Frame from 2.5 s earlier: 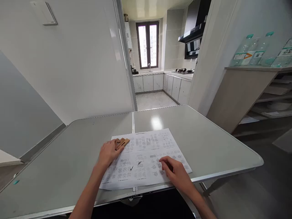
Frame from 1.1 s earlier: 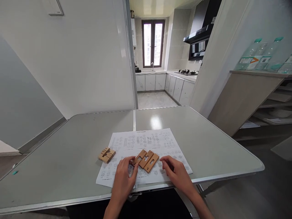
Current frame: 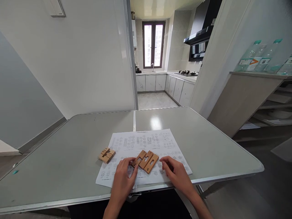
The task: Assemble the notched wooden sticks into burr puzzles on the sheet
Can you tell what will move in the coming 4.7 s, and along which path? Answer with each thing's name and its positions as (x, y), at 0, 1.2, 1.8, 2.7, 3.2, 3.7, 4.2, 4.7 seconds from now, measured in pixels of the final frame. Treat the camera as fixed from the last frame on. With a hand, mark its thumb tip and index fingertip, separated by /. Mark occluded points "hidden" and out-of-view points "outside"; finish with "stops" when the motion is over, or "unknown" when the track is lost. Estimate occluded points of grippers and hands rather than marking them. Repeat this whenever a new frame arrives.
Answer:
left hand: (137, 165)/(137, 160) (136, 162)/(134, 159) (136, 163)/(134, 159) (137, 163)/(133, 162) (136, 162)/(134, 163) (135, 162)/(134, 165) (132, 161)/(133, 164) (132, 160)/(132, 164)
right hand: (162, 161)/(159, 163) (162, 162)/(160, 164) (162, 162)/(160, 164) (151, 166)/(153, 153) (149, 174)/(153, 156) (150, 175)/(152, 157) (150, 179)/(152, 157) (151, 178)/(152, 156)

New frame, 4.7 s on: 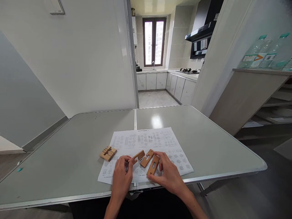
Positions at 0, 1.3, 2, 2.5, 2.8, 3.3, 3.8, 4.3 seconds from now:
flat brown wooden slat with closed slot: (153, 165) (166, 154) (160, 151) (153, 153) stops
right hand: (152, 175)/(153, 154) (174, 152)/(161, 149) (162, 150)/(161, 159) (153, 156)/(151, 159) (151, 157)/(146, 152) (151, 157)/(147, 155) (152, 157)/(148, 157) (151, 159)/(147, 151)

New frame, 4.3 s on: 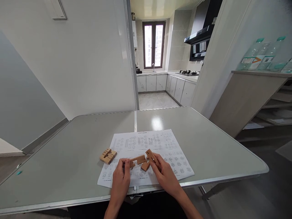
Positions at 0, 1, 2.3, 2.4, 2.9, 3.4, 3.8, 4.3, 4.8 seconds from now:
flat brown wooden slat with side notch: (137, 161) (144, 160) (144, 161) (144, 160) (144, 161) (146, 160) (146, 160) (147, 160) (144, 161)
flat brown wooden slat with closed slot: (151, 156) (154, 155) (153, 153) (153, 153) (149, 155) (146, 157) (145, 157) (149, 156) (141, 159)
left hand: (130, 159)/(131, 165) (139, 159)/(140, 166) (139, 160)/(140, 166) (139, 160)/(140, 167) (140, 160)/(141, 167) (145, 162)/(146, 169) stops
right hand: (151, 162)/(147, 154) (153, 162)/(152, 147) (153, 162)/(152, 146) (153, 162)/(151, 146) (151, 165)/(148, 148) (148, 166)/(143, 151) (148, 165)/(145, 150) (151, 162)/(152, 147) (149, 169)/(141, 156)

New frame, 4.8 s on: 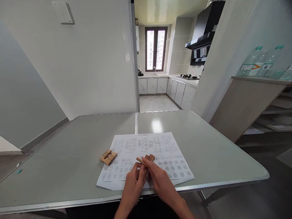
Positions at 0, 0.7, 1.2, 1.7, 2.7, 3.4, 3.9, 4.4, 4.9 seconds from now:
flat brown wooden slat with side notch: (145, 163) (134, 158) (134, 158) (139, 160) (146, 161) (166, 147) (174, 138) stops
flat brown wooden slat with side notch: (148, 167) (148, 167) (153, 158) (146, 163) (145, 167) (166, 151) (175, 141) stops
flat brown wooden slat with closed slot: (142, 161) (134, 159) (134, 159) (137, 162) (146, 164) (166, 149) (176, 139) stops
left hand: (146, 165)/(147, 173) (135, 162)/(139, 167) (134, 162)/(138, 169) (138, 165)/(142, 166) (148, 172)/(152, 172) (148, 170)/(150, 166) (148, 171)/(150, 168) (148, 170)/(150, 169) (134, 165)/(134, 162)
right hand: (149, 171)/(142, 158) (146, 171)/(152, 149) (153, 161)/(155, 151) (146, 170)/(149, 156) (144, 173)/(149, 156) (163, 153)/(170, 141) (171, 141)/(180, 133) (176, 142)/(186, 137) (164, 164)/(162, 163)

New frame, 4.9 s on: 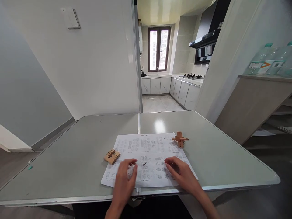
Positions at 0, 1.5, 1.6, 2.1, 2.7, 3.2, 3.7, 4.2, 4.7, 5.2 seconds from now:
pale wooden stick with small round notch: (109, 155) (111, 155) (111, 156) (134, 167) (147, 173) (147, 172) (138, 168) (139, 168) stops
pale wooden stick with wide notch: (112, 157) (113, 157) (114, 158) (138, 166) (151, 170) (152, 171) (151, 172) (151, 172) (152, 172) (157, 180)
pale wooden stick with narrow waist: (115, 158) (116, 159) (117, 159) (142, 163) (164, 165) (164, 169) (160, 169) (162, 168) (164, 171) (163, 175)
left hand: (137, 165)/(137, 162) (119, 157)/(112, 150) (120, 157)/(113, 150) (142, 171)/(139, 156) (158, 181)/(155, 161) (153, 183)/(149, 163) (143, 178)/(139, 158) (143, 174)/(140, 160) (155, 182)/(153, 164) (164, 194)/(157, 167)
right hand: (167, 165)/(164, 164) (167, 164)/(166, 166) (168, 164)/(165, 166) (165, 164)/(162, 165) (165, 164)/(161, 164) (166, 168)/(161, 167) (160, 171)/(157, 167) (167, 168)/(160, 168) (170, 169)/(164, 170) (168, 181)/(165, 173)

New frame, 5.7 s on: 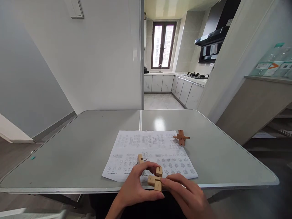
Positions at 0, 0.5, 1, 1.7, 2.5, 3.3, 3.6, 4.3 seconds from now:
pale wooden stick with small round notch: (141, 159) (141, 159) (141, 159) (141, 162) (144, 163) (136, 166) (134, 168) (136, 164)
pale wooden stick with wide notch: (158, 179) (160, 172) (159, 167) (128, 158) (132, 161) (129, 167) (129, 166) (130, 163)
pale wooden stick with narrow waist: (156, 181) (157, 182) (153, 168) (126, 157) (132, 167) (134, 171) (132, 175) (135, 169)
left hand: (164, 198)/(159, 169) (159, 193)/(162, 164) (155, 169)/(163, 166) (128, 154)/(130, 155) (130, 157)/(136, 156) (134, 161)/(138, 157) (133, 160)/(138, 168) (141, 174)/(137, 159)
right hand: (171, 188)/(160, 180) (164, 193)/(160, 187) (159, 182)/(154, 177) (146, 170)/(142, 163) (149, 161)/(145, 161) (144, 171)/(133, 171) (142, 171)/(132, 178) (141, 167)/(135, 169)

